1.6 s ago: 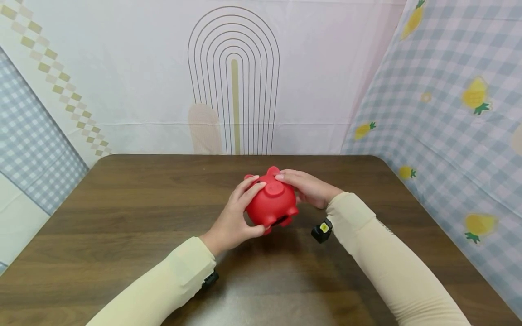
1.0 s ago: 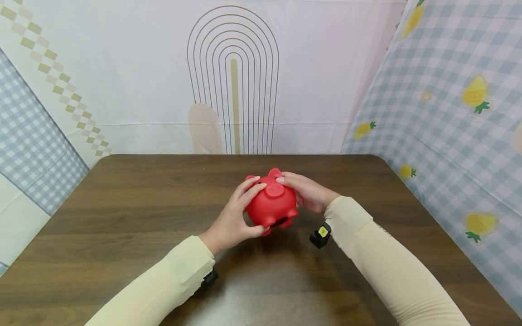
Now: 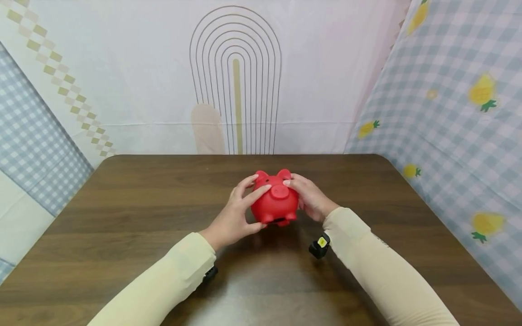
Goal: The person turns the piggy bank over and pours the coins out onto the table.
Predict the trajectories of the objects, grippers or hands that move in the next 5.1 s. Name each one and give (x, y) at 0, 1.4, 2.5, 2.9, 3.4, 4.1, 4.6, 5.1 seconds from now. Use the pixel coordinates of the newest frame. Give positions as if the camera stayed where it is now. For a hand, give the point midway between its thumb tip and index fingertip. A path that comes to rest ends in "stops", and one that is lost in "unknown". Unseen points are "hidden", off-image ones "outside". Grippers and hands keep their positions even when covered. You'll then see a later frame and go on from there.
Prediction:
red piggy bank: (274, 199) (273, 196) (266, 194) (263, 190) (263, 186) (265, 181) (262, 184) (264, 179)
silver coin: hidden hidden hidden hidden hidden (288, 218) (300, 224) (300, 224)
left hand: (270, 205) (268, 182) (259, 182) (258, 181) (259, 177) (261, 175) (259, 179) (261, 174)

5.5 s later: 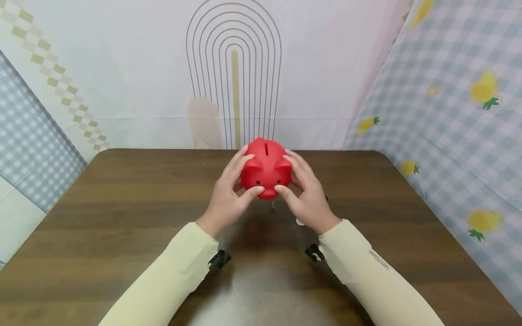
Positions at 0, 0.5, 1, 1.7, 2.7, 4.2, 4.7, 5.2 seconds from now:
red piggy bank: (265, 168) (260, 182) (258, 189) (260, 184) (259, 189) (263, 171) (257, 187) (262, 183)
left hand: (262, 171) (258, 176) (255, 183) (256, 178) (255, 180) (257, 175) (254, 177) (259, 177)
right hand: (278, 172) (273, 177) (270, 183) (270, 181) (270, 182) (273, 177) (269, 179) (274, 179)

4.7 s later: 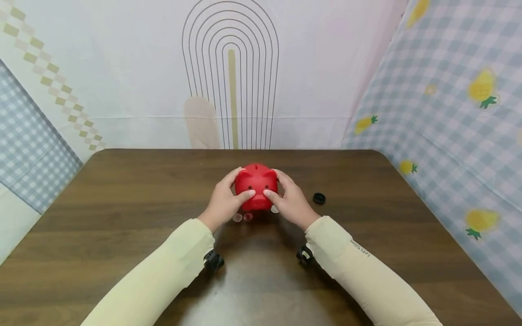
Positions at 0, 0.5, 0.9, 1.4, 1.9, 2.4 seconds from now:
red piggy bank: (256, 187) (261, 184) (264, 159) (259, 181) (262, 181) (266, 164)
silver coin: hidden hidden hidden (256, 217) (253, 227) (253, 227)
left hand: (253, 178) (258, 177) (258, 164) (254, 172) (258, 172) (259, 169)
right hand: (268, 179) (273, 179) (274, 166) (270, 174) (272, 175) (274, 171)

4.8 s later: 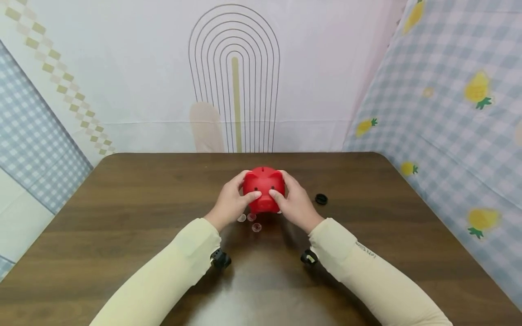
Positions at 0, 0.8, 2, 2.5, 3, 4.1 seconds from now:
red piggy bank: (263, 189) (258, 188) (262, 189) (268, 166) (263, 182) (263, 190)

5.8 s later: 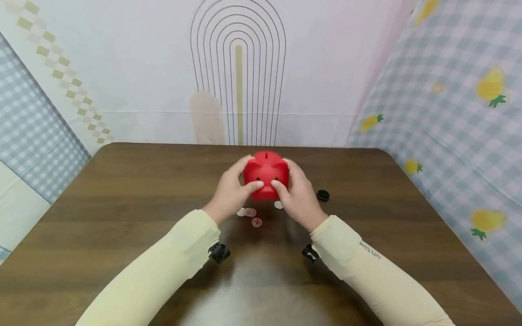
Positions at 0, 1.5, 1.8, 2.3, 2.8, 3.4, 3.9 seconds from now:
red piggy bank: (266, 176) (266, 181) (274, 166) (268, 182) (266, 189) (265, 185) (269, 173)
left hand: (262, 171) (262, 174) (268, 172) (264, 173) (262, 182) (259, 175) (265, 174)
right hand: (277, 172) (277, 176) (283, 174) (280, 174) (276, 184) (273, 177) (279, 175)

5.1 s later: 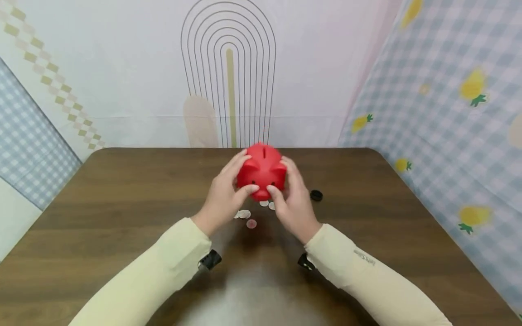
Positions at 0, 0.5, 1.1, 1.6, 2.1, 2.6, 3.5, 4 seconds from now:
red piggy bank: (262, 172) (264, 165) (265, 162) (259, 171) (263, 180) (264, 174) (254, 176) (245, 177)
left hand: (259, 176) (258, 174) (258, 167) (255, 165) (258, 174) (258, 170) (250, 172) (240, 172)
right hand: (273, 178) (272, 176) (273, 169) (270, 168) (272, 177) (272, 172) (265, 174) (255, 173)

